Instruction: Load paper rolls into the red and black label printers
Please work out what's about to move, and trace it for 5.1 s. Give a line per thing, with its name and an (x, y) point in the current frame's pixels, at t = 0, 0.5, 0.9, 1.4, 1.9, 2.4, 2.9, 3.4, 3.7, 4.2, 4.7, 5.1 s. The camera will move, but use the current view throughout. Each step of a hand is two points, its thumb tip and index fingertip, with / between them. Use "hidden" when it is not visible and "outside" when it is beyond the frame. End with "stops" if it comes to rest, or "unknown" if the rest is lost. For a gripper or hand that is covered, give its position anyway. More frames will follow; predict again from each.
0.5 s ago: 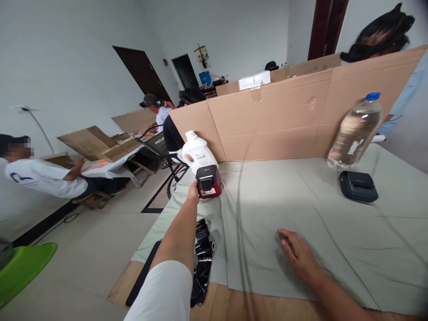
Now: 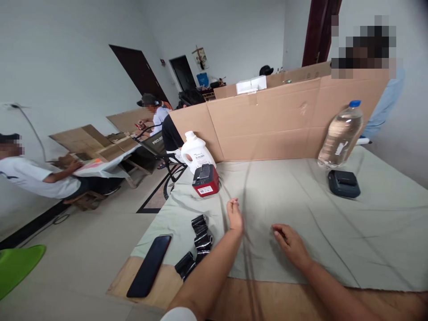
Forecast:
small black label printer: (344, 183) (344, 183) (340, 180) (277, 211) (267, 231) (270, 230) (270, 229) (272, 239) stops
small black roll with white end: hidden hidden hidden hidden hidden hidden hidden (272, 231) (270, 230) (269, 230) (179, 227) (178, 247)
left hand: (234, 201)/(239, 200) (253, 217)/(255, 220) (256, 217)/(258, 220) (259, 224)/(257, 208) (266, 238)/(256, 208) (260, 224)/(258, 211) (259, 224)/(259, 211) (262, 226)/(262, 217) (270, 241)/(263, 218) (265, 227)/(265, 228) (177, 232)/(178, 227) (170, 263)/(177, 252)
right hand: (276, 231)/(272, 228) (304, 213)/(305, 206) (328, 186)/(356, 178) (276, 225)/(287, 203) (270, 222)/(275, 209) (272, 222)/(273, 210) (275, 226)/(275, 208) (282, 212)/(280, 216) (278, 216)/(277, 215) stops

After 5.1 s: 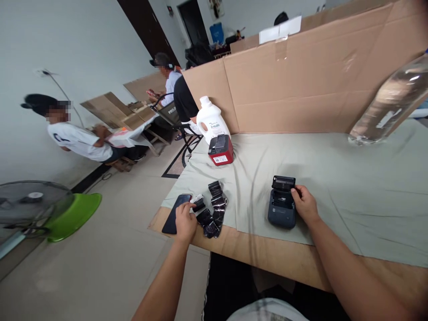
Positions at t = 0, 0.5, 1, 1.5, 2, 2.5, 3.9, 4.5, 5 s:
small black label printer: (282, 208) (281, 206) (281, 204) (281, 205) (280, 205) (281, 205) (279, 205) (281, 207) (324, 187)
black paper roll: (204, 218) (223, 216) (282, 201) (282, 200) hidden hidden hidden hidden hidden
left hand: (191, 214)/(196, 207) (222, 217)/(223, 209) (283, 200)/(285, 195) (266, 196)/(264, 187) (275, 199)/(275, 188) (274, 199)/(275, 189) (275, 199)/(274, 190) (276, 202)/(273, 190) (278, 206)/(282, 202)
right hand: (293, 189)/(291, 187) (293, 189)/(291, 187) (293, 189)/(291, 187) (303, 189)/(290, 184) (283, 202)/(289, 189) (284, 197)/(289, 188) (288, 202)/(291, 191) (287, 205)/(291, 190) unknown

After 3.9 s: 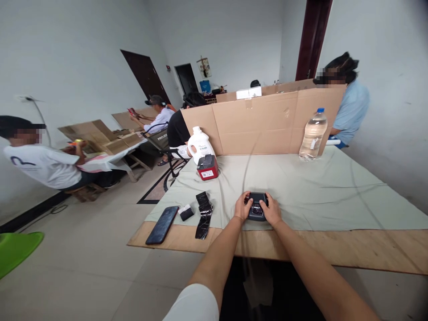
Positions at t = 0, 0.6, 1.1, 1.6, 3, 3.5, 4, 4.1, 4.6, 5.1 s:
red and black label printer: (207, 168) (207, 168) (207, 168) (207, 168) (210, 166) (237, 176) (259, 200) stops
small black label printer: (256, 206) (257, 206) (286, 189) (309, 175) stops
left hand: (252, 199)/(251, 192) (252, 199)/(250, 191) (255, 205)/(257, 202) (255, 207)/(259, 205) (217, 168)/(208, 165) (240, 181)/(231, 174) (271, 214)/(260, 201) (268, 216)/(258, 202) (241, 199)/(241, 188) (245, 203)/(244, 184)

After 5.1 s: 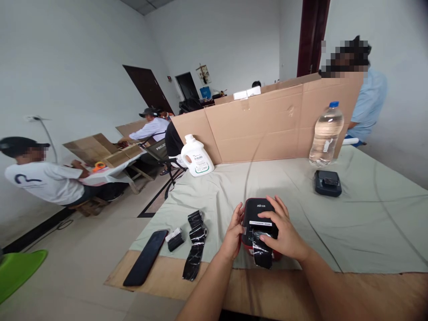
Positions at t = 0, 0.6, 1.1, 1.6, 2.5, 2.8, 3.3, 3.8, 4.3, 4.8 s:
black paper roll: hidden (262, 223) (263, 223) (264, 225) (177, 225) (177, 224) (178, 222) stops
black paper roll: (194, 218) (194, 218) (194, 218) (194, 218) (194, 218) (195, 219) (231, 222) (266, 222) (263, 222) (263, 226)
left hand: (244, 231)/(243, 204) (245, 231)/(244, 208) (261, 218)/(268, 212) (267, 227)/(268, 220) (184, 225)/(184, 218) (196, 220)/(198, 211) (227, 227)/(237, 212) (262, 227)/(271, 218) (265, 228)/(270, 220) (268, 230)/(271, 219)
right hand: (264, 235)/(260, 218) (276, 218)/(278, 198) (288, 204)/(280, 205) (286, 206)/(279, 204) (281, 206)/(278, 206) (281, 206)/(278, 207) (281, 205)/(277, 206) (281, 204)/(277, 206) (280, 205)/(277, 206) (284, 205)/(277, 198)

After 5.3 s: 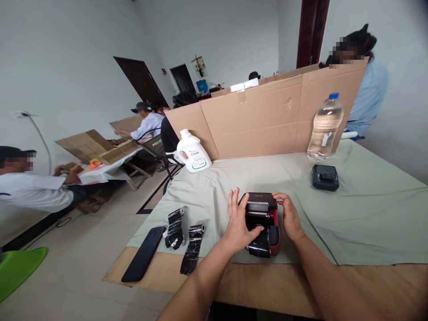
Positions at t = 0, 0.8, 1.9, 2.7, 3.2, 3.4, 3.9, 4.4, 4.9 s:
red and black label printer: (262, 223) (259, 221) (264, 227) (207, 171) stops
small black label printer: (325, 177) (325, 177) (325, 177) (325, 177) (325, 177) (325, 177) (295, 179) (255, 207) (259, 210)
left hand: (259, 225)/(249, 194) (234, 215)/(246, 213) (248, 215)/(250, 200) (198, 166)/(199, 168) unknown
right hand: (287, 200)/(274, 198) (278, 207)/(271, 219) (285, 203)/(276, 202) (262, 212)/(263, 211) (259, 211)/(258, 210) (286, 184)/(289, 176) (290, 186)/(303, 174) (260, 205)/(265, 195) (258, 208)/(267, 196)

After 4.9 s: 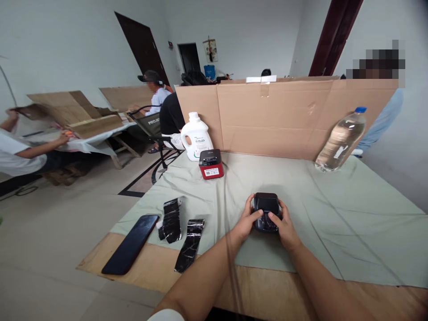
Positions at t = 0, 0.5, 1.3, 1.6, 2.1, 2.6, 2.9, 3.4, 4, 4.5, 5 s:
small black label printer: (266, 212) (269, 214) (273, 227) (265, 233) stops
black paper roll: hidden hidden (278, 219) (278, 219) (273, 224) (270, 224) (257, 227) (172, 239) (171, 244) stops
black paper roll: (196, 225) (196, 225) (196, 225) (196, 225) (196, 225) (196, 225) (196, 225) (196, 225) (226, 242) (268, 226) (267, 227)
left hand: (262, 209)/(254, 194) (260, 208)/(257, 196) (261, 217)/(264, 207) (256, 208)/(256, 211) (270, 225)/(268, 222) (275, 232)/(273, 221) (259, 231)/(258, 221) (179, 235)/(179, 230) (225, 251)/(235, 237) (267, 228)/(272, 220) (269, 229)/(273, 219)
right hand: (270, 211)/(276, 199) (271, 214)/(275, 198) (284, 203)/(284, 215) (275, 207)/(278, 220) (273, 208)/(275, 219) stops

